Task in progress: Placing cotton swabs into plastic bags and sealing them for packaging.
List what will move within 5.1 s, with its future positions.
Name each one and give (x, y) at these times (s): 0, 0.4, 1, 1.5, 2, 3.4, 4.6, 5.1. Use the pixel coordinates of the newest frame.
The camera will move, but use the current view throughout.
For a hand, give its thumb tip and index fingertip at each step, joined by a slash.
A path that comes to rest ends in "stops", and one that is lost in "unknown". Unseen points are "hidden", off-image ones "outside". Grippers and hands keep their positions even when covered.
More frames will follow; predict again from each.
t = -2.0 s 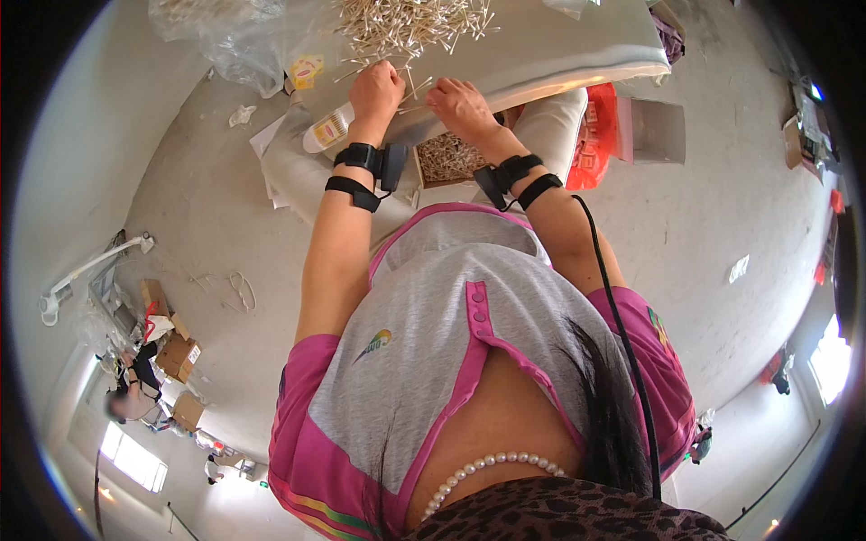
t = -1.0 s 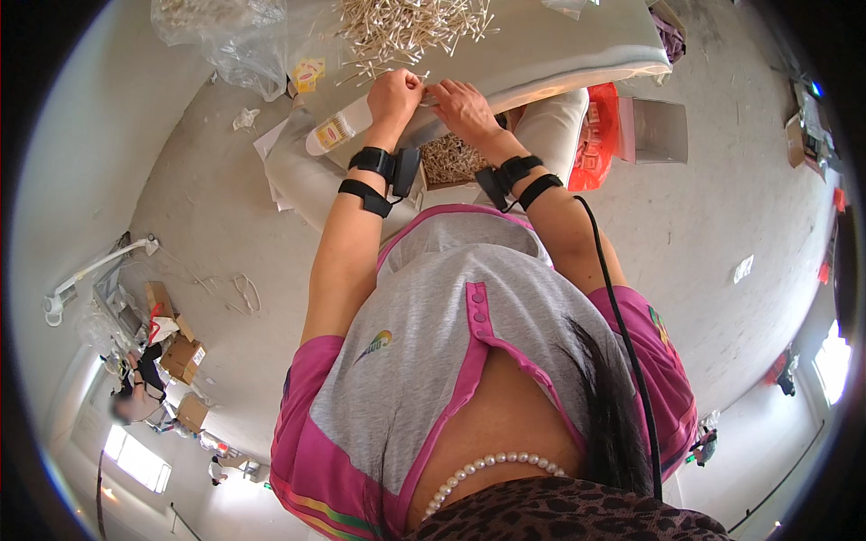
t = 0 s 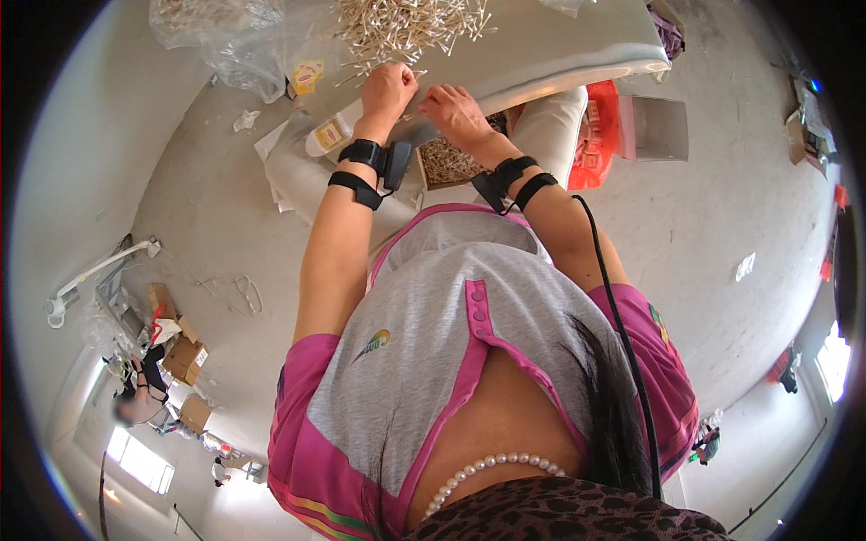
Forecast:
left hand: (413, 78)/(408, 78) (411, 91)/(414, 85) (409, 96)/(412, 88) (370, 80)/(368, 76) (402, 91)/(400, 88) (377, 67)/(375, 65) (379, 125)/(377, 123) (376, 92)/(376, 87)
right hand: (433, 114)/(426, 109) (434, 104)/(429, 98) (433, 106)/(430, 99) (420, 81)/(420, 74) (431, 90)/(425, 88) (432, 76)/(427, 73) (380, 68)/(385, 66) (420, 63)/(416, 59)

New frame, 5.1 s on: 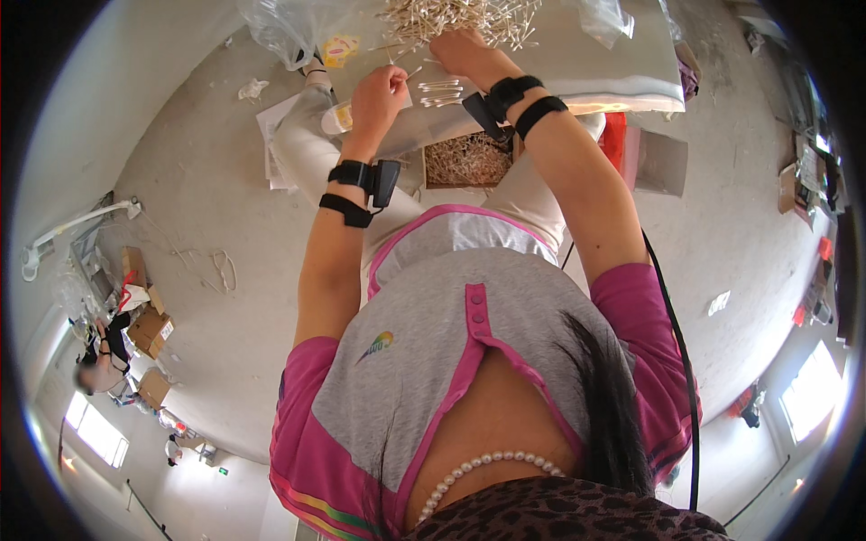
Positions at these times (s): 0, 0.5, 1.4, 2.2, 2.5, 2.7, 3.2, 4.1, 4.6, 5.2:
left hand: (403, 82)/(403, 77) (426, 76)/(432, 73) (393, 62)/(392, 60) (384, 60)/(375, 61) (384, 62)/(378, 63) (416, 71)/(411, 70) (422, 84)/(424, 77) (430, 92)/(429, 90) (431, 105)/(428, 94) (426, 108)/(424, 100)
right hand: (450, 62)/(446, 57) (460, 78)/(461, 77) (468, 79)/(471, 77) (467, 79)/(470, 77) (467, 79)/(470, 76) (468, 80)/(471, 77) (470, 104)/(469, 95) (462, 101)/(462, 96) stops

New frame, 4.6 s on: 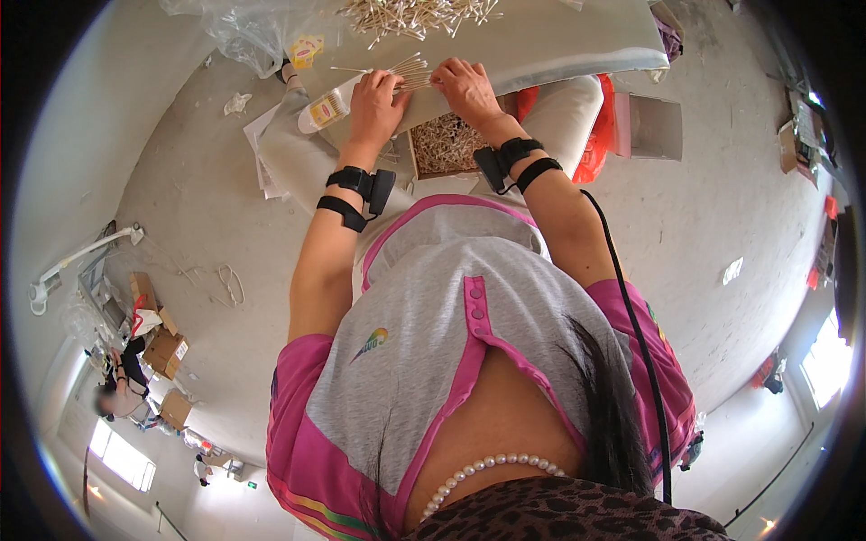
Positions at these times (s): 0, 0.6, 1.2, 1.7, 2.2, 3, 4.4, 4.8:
left hand: (406, 91)/(401, 80) (402, 95)/(399, 87) (405, 105)/(404, 102) (403, 104)/(404, 101) (409, 100)/(400, 83) (414, 93)/(374, 61) (394, 70)/(392, 67) (392, 63)/(392, 63)
right hand: (437, 82)/(436, 77) (443, 86)/(436, 80) (439, 84)/(437, 78) (441, 82)/(439, 78) (443, 76)/(438, 67) (433, 93)/(444, 56) unknown

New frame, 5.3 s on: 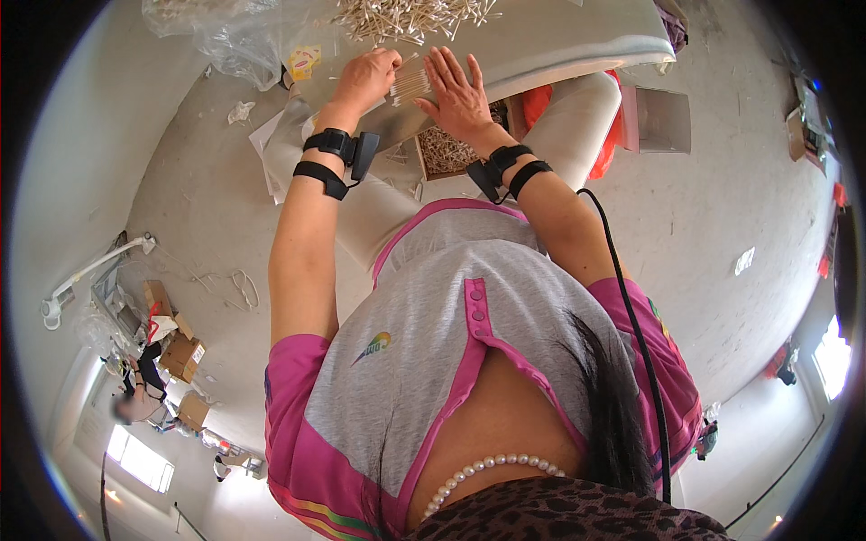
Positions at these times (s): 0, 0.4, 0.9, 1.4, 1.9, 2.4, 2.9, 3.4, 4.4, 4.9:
small clear plastic bag with yellow label: (313, 123) (313, 123) (313, 123) (313, 123) (323, 124) (322, 124) (324, 122) (330, 120) (342, 115) (347, 111)
bunch of wooden cotton swabs: (409, 85) (408, 84) (413, 86) (410, 87) (411, 88) (411, 85) (409, 86) (404, 91) (401, 92) (389, 90)
left hand: (392, 65)/(395, 60) (390, 66)/(396, 60) (407, 97)/(408, 70) (410, 107)/(371, 74) (417, 103)/(381, 75) (417, 100)/(379, 75) (415, 101)/(382, 72) (414, 103)/(399, 71) (353, 65)/(352, 63) (335, 94)/(332, 76)

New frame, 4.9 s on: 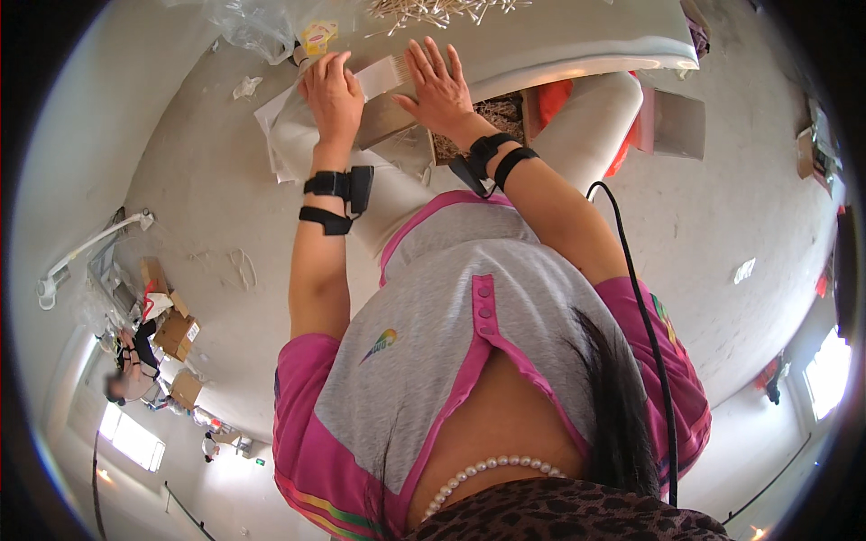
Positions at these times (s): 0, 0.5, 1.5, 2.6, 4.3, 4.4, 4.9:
bunch of wooden cotton swabs: (406, 70) (379, 78) (365, 87) (361, 90) (355, 95) (361, 92) (361, 88)
left hand: (350, 71)/(348, 52) (363, 104)/(329, 84) (361, 102)/(332, 79) (312, 102)/(328, 96) (317, 99)/(324, 99) (315, 98)/(307, 98) (349, 90)/(344, 81)
right hand: (396, 96)/(409, 49) (373, 102)/(383, 56) (363, 112)/(373, 67) (360, 113)/(367, 67) stops

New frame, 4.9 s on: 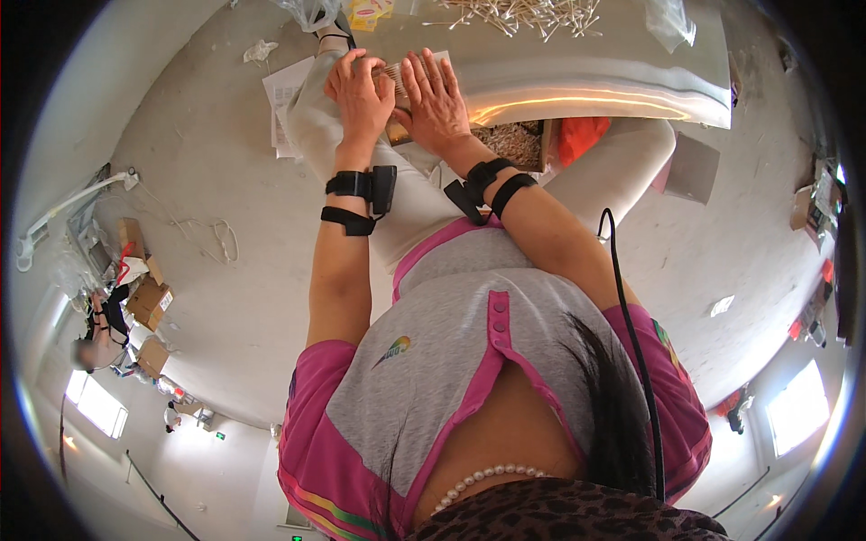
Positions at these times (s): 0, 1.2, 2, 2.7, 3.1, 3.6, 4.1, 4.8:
left hand: (384, 76)/(381, 65) (385, 73)/(379, 65) (385, 74)/(379, 64) (384, 74)/(380, 65) (384, 73)/(380, 64) (386, 74)/(381, 65) (375, 72)/(370, 59) (339, 82)/(361, 76)

